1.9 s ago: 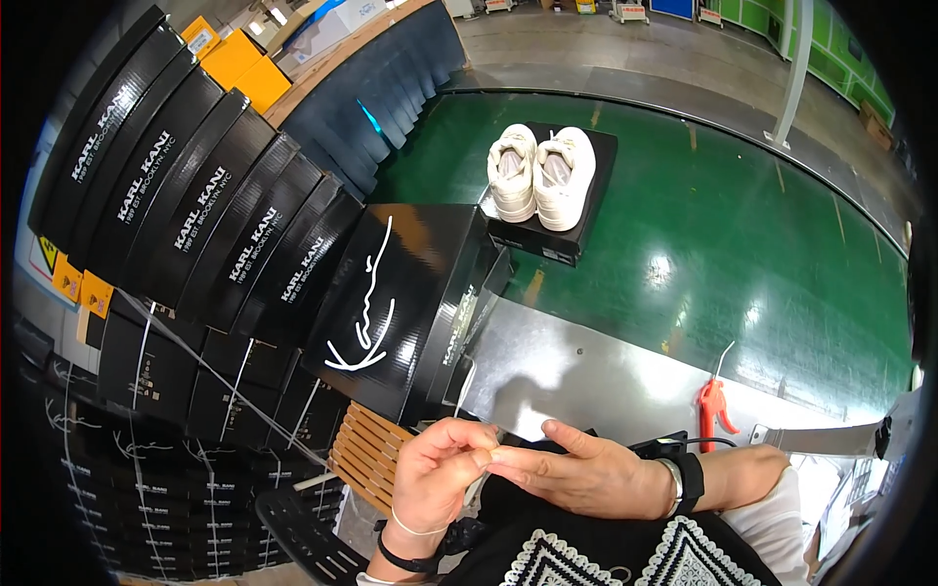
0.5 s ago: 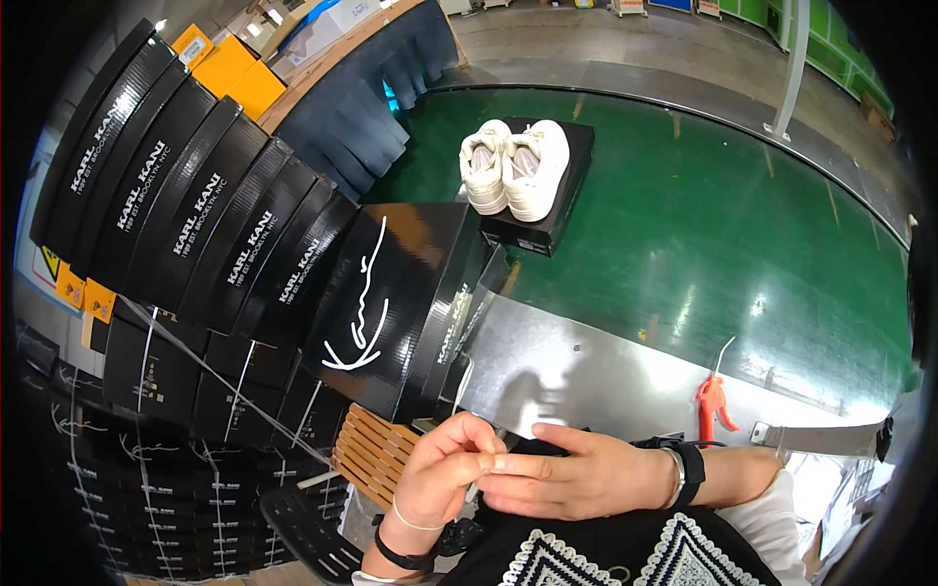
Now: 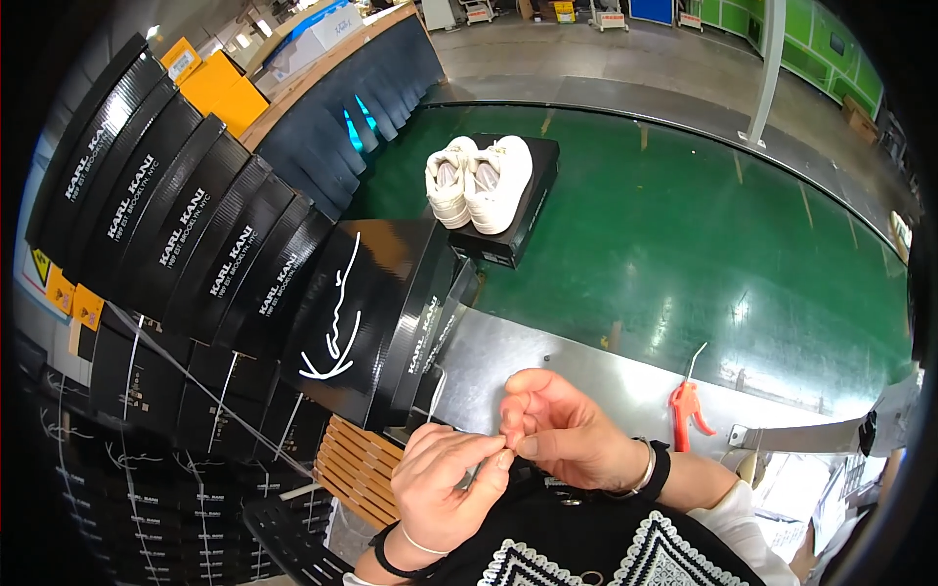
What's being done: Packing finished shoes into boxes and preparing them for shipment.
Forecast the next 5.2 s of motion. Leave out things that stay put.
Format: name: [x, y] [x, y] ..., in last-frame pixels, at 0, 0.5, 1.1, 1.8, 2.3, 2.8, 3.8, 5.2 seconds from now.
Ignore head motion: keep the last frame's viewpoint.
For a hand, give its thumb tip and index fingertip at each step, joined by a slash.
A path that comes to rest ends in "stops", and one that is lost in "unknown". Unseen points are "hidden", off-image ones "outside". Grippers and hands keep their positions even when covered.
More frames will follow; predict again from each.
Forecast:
left hand: [506, 456]/[497, 441] [512, 467]/[506, 461] [508, 453]/[494, 452] [488, 462]/[478, 458] [492, 456]/[493, 455] [514, 451]/[498, 449] [521, 473]/[512, 431] [534, 470]/[529, 427]
right hand: [524, 450]/[511, 385] [536, 465]/[528, 432] [584, 443]/[568, 371] [508, 469]/[493, 383] [518, 470]/[515, 414] [559, 453]/[548, 373] [504, 459]/[498, 421] [524, 452]/[523, 418]

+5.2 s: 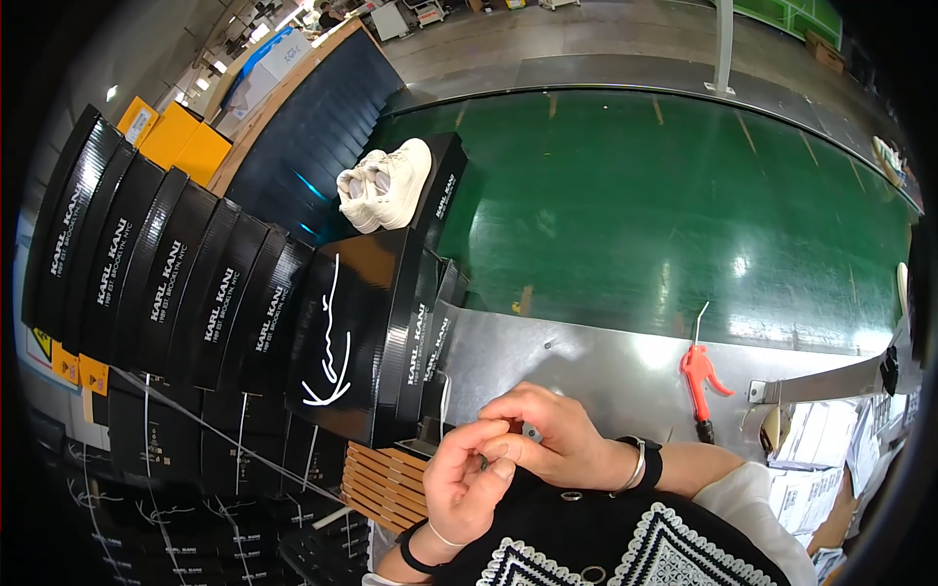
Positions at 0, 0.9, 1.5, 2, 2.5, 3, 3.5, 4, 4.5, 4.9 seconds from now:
black thread snips: [767, 441] [767, 441] [763, 432] [683, 366] [519, 396] [539, 418] [523, 414] [529, 408] stops
left hand: [506, 465]/[494, 422] [493, 439]/[496, 425] [525, 431]/[527, 418] [581, 441]/[590, 397] [557, 416]/[525, 363] [568, 431]/[536, 397] [553, 426]/[524, 393] [556, 419]/[525, 388] stops
right hand: [489, 448]/[484, 414] [571, 408]/[569, 409] [750, 456]/[756, 438] [698, 405]/[700, 393] [574, 371]/[578, 360] [565, 381]/[573, 376] [550, 384]/[554, 372] [556, 378]/[559, 366] stops

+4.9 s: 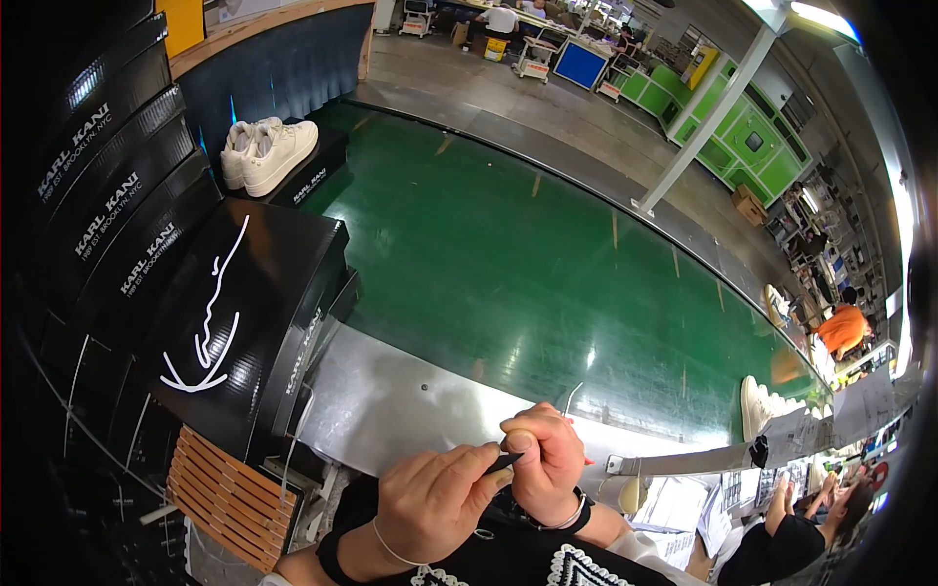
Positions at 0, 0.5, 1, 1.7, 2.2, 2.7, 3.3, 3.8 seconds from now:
black thread snips: [498, 463] [497, 466] [493, 463] [482, 466] [490, 458] [480, 453] stops

